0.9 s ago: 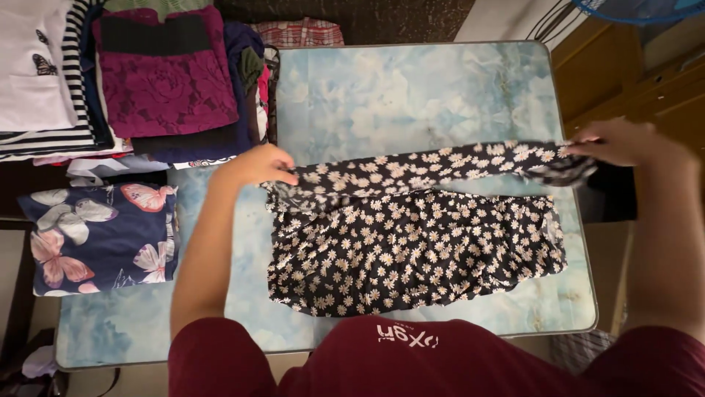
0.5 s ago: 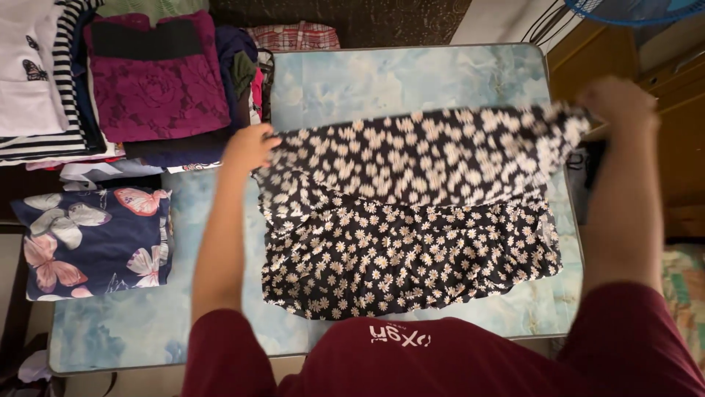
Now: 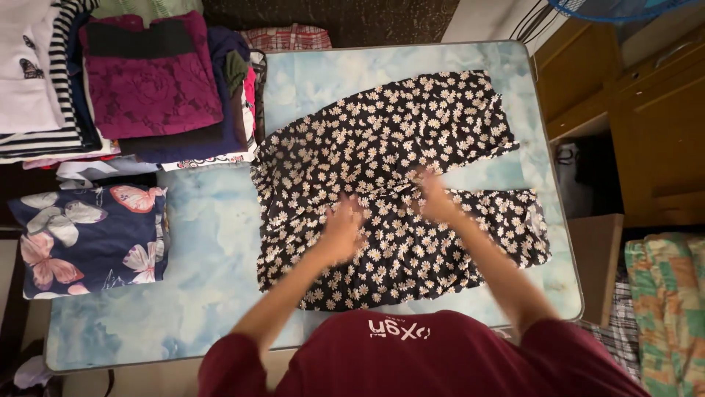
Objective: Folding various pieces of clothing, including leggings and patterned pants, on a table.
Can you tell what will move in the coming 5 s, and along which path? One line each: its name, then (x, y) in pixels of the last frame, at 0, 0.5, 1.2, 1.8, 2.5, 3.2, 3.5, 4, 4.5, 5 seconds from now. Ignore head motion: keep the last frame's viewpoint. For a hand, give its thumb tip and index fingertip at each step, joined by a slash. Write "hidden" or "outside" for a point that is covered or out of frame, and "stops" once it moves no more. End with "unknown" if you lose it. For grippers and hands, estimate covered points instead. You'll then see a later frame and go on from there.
black daisy-print pants: (388, 190) (388, 190) (376, 189) (369, 236) (357, 212) (377, 182) (367, 181) (371, 179) (328, 187) (373, 170)
left hand: (361, 246)/(361, 214) (357, 305)/(370, 262) (271, 264)/(276, 256) (219, 270)/(220, 261) (218, 221)/(217, 222) (238, 212)/(234, 207) (234, 211)/(211, 215) (265, 229)/(268, 224) (214, 236)/(213, 220) (412, 189)/(400, 152)
right hand: (409, 212)/(425, 177) (392, 245)/(397, 215) (498, 244)/(492, 233) (594, 184)/(590, 188) (446, 245)/(443, 222) (485, 81)/(492, 73) (459, 84)/(469, 62) (379, 187)/(386, 164) (315, 220)/(314, 205) (418, 155)/(418, 147)

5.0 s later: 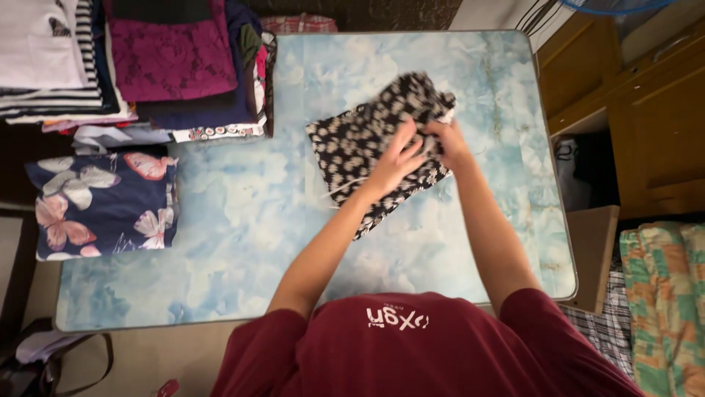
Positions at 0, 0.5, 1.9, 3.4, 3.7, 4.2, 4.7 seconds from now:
black daisy-print pants: (377, 149) (383, 147) (403, 120) (374, 170) (364, 169) (165, 159) (147, 167)
left hand: (417, 159)/(406, 123) (394, 223)/(388, 194) (372, 92)/(375, 92) (344, 173)/(308, 163) (323, 169)/(311, 170) (75, 172)/(65, 172) (82, 180)/(63, 172)
right hand: (423, 130)/(423, 124) (439, 130)/(460, 101) (445, 99)/(449, 80) (402, 163)/(433, 155) (381, 156)/(383, 156) (181, 144)/(185, 132) (170, 172)/(186, 156)

